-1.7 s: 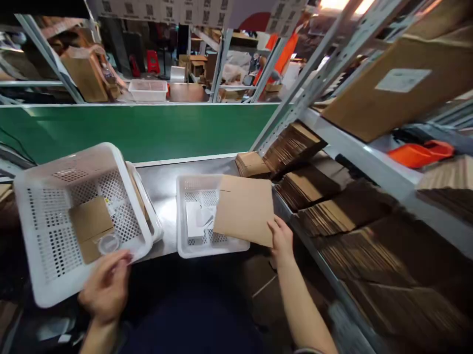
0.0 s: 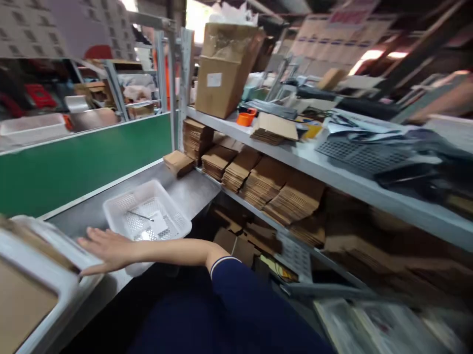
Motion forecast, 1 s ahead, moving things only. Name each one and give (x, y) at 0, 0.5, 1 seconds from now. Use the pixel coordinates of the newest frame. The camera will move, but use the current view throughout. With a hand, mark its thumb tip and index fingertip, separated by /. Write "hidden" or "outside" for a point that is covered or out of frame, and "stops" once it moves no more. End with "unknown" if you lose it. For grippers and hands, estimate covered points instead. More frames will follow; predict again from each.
right hand: (91, 268)/(84, 236) (234, 173)/(237, 166) (237, 174)/(236, 174)

